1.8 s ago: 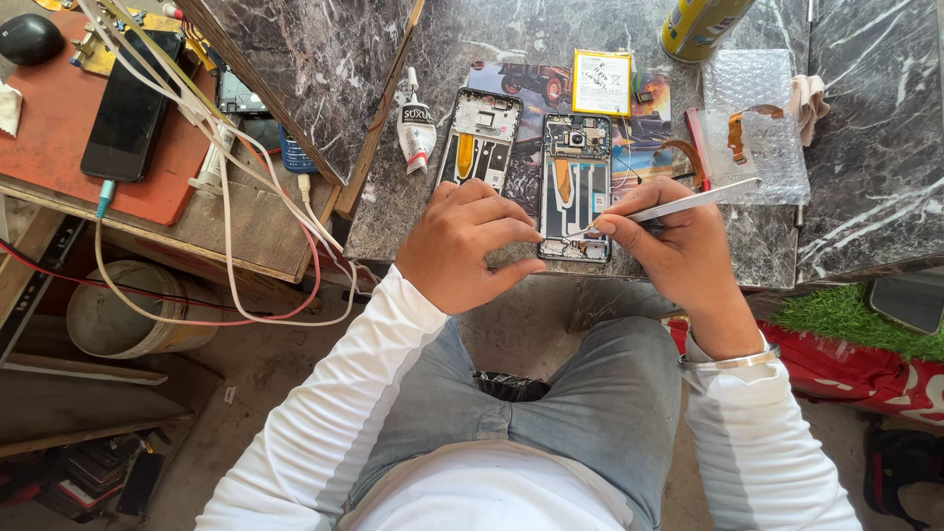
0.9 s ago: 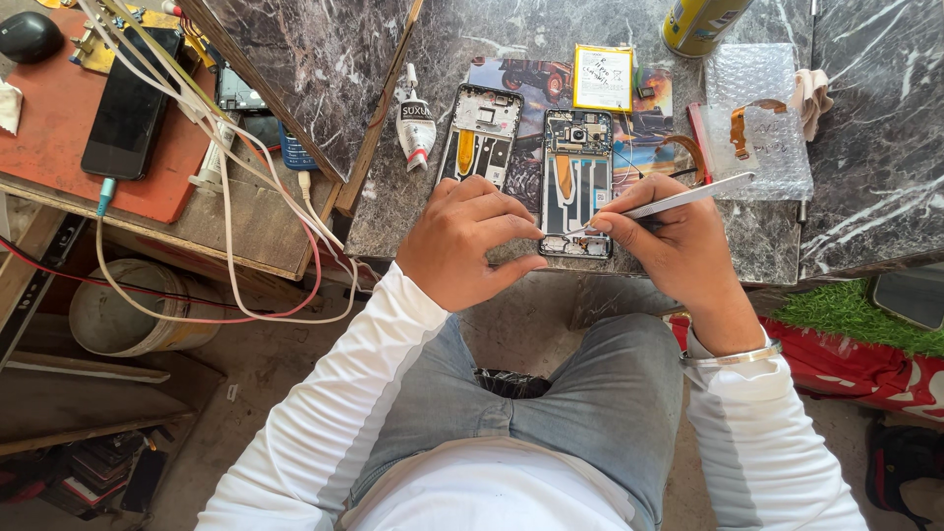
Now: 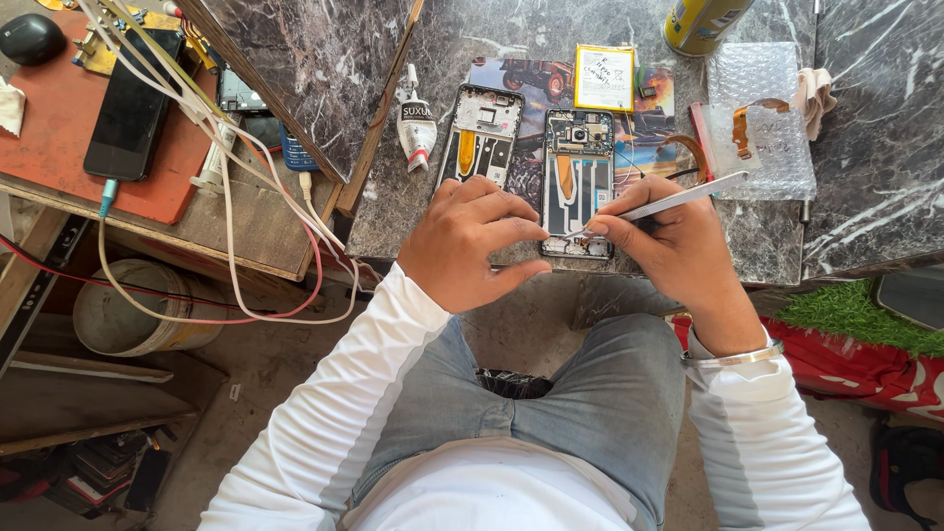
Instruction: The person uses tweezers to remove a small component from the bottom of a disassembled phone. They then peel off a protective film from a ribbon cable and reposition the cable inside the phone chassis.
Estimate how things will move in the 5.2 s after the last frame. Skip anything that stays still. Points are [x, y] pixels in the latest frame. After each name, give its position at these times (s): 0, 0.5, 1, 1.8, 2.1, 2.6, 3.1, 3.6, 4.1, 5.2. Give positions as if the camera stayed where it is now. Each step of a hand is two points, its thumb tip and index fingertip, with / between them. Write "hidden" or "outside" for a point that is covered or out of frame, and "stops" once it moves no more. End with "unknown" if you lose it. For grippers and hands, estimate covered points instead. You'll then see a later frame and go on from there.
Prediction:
metal tweezers: [655, 205] [657, 205] [667, 205] [659, 256] [657, 272] [646, 282] stops
left hand: [542, 270]/[538, 238] [546, 272]/[541, 243] [548, 271]/[534, 245] [547, 280]/[542, 227] [545, 278]/[543, 200] stops
right hand: [598, 224]/[609, 218] [600, 222]/[613, 216] [613, 211]/[625, 209] [603, 253]/[617, 232] [592, 264]/[602, 247] [578, 266]/[589, 249] stops

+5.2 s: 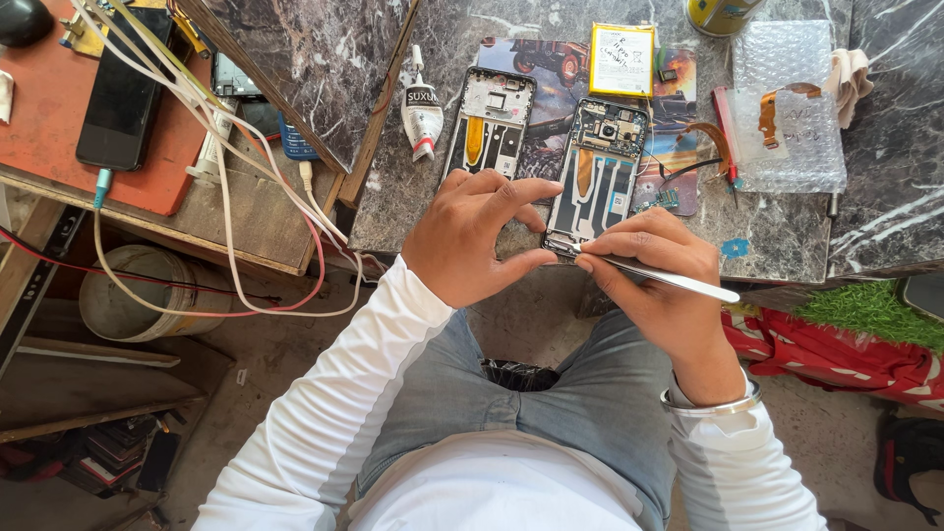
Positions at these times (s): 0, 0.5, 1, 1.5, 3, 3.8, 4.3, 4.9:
metal tweezers: [652, 273] [649, 272] [656, 274] [657, 275] [662, 247] [663, 245] [662, 245] [673, 249]
left hand: [551, 261]/[556, 186] [550, 261]/[554, 189] [551, 262]/[555, 190] [551, 260]/[556, 191] [549, 266]/[539, 245] stops
right hand: [584, 262]/[594, 243] [581, 262]/[592, 246] [587, 261]/[597, 245] [586, 264]/[596, 248] [600, 244]/[607, 242] stops

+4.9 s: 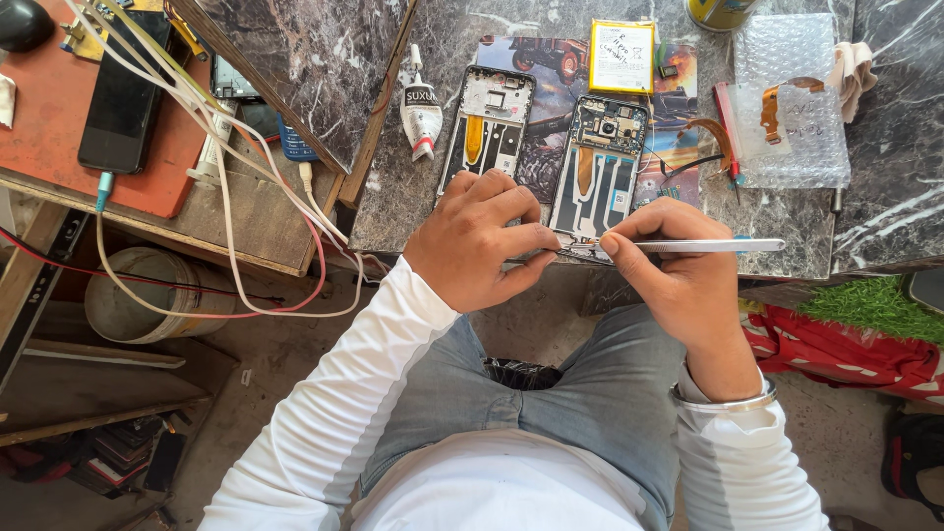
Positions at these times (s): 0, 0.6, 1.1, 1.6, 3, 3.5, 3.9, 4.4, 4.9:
left hand: [550, 259]/[546, 245] [548, 261]/[546, 245] [546, 261]/[557, 248] [545, 260]/[561, 249] [543, 258]/[560, 246] [543, 257]/[561, 245] [543, 258]/[562, 246] [543, 259]/[562, 248] [544, 257]/[553, 226]

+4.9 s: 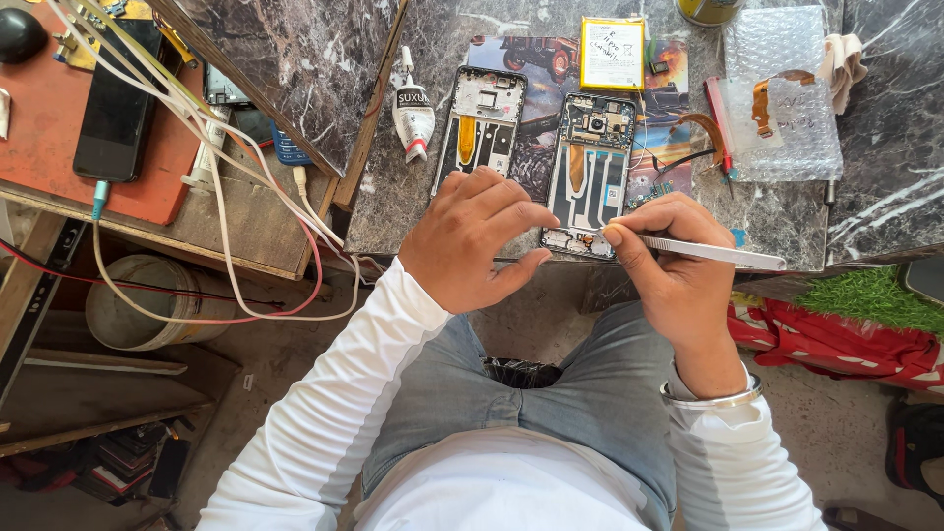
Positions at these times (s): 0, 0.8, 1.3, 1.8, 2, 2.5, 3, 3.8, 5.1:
metal tweezers: [681, 248] [666, 257] [669, 265] [680, 239] [676, 244] [675, 271] [670, 270] [667, 269] [654, 275]
left hand: [541, 256]/[549, 224] [515, 247]/[527, 239] [515, 245]/[527, 239] [546, 246]/[542, 229] [548, 250]/[544, 229] stops
right hand: [606, 229]/[622, 227] [593, 243]/[608, 228] [595, 253]/[611, 237] [625, 225]/[640, 211] [624, 228]/[636, 210] [618, 249]/[625, 238] [614, 250]/[618, 236] [610, 246]/[619, 235] [600, 249]/[608, 238]

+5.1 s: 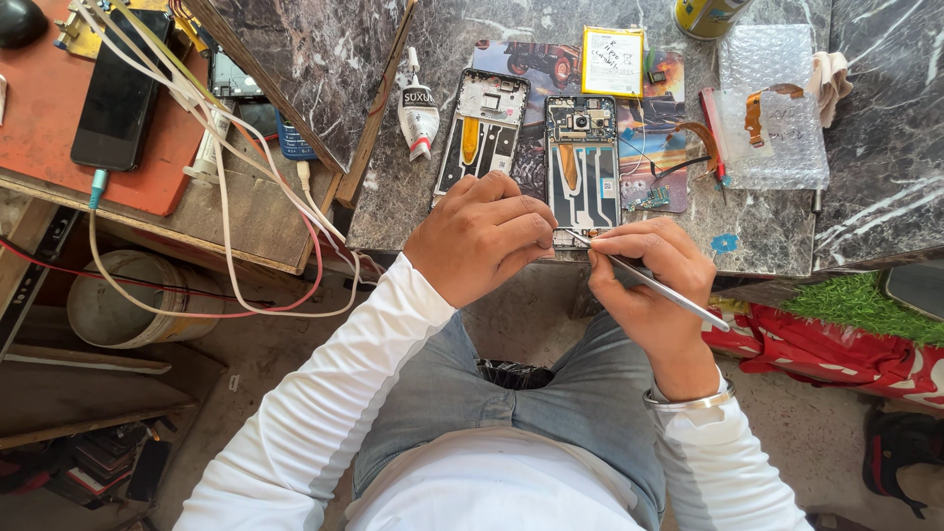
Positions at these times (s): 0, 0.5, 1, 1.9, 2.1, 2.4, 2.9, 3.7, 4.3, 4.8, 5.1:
metal tweezers: [647, 279] [645, 281] [639, 280] [631, 283] [629, 284] [628, 284] [629, 284] [629, 278] stops
left hand: [547, 253]/[544, 238] [548, 253]/[544, 238] [547, 252]/[542, 239] [547, 256]/[538, 230] [548, 256]/[541, 223] [546, 255]/[539, 222] [548, 255]/[541, 223] [546, 252]/[538, 216] stops
right hand: [595, 253]/[603, 242] [592, 253]/[599, 242] [590, 253]/[596, 242] [582, 258]/[588, 246] [578, 263]/[586, 247] [579, 264]/[584, 248] [581, 264]/[584, 248] [578, 260]/[584, 244] [577, 263]/[582, 245] [576, 265]/[578, 247] [573, 265]/[574, 248]

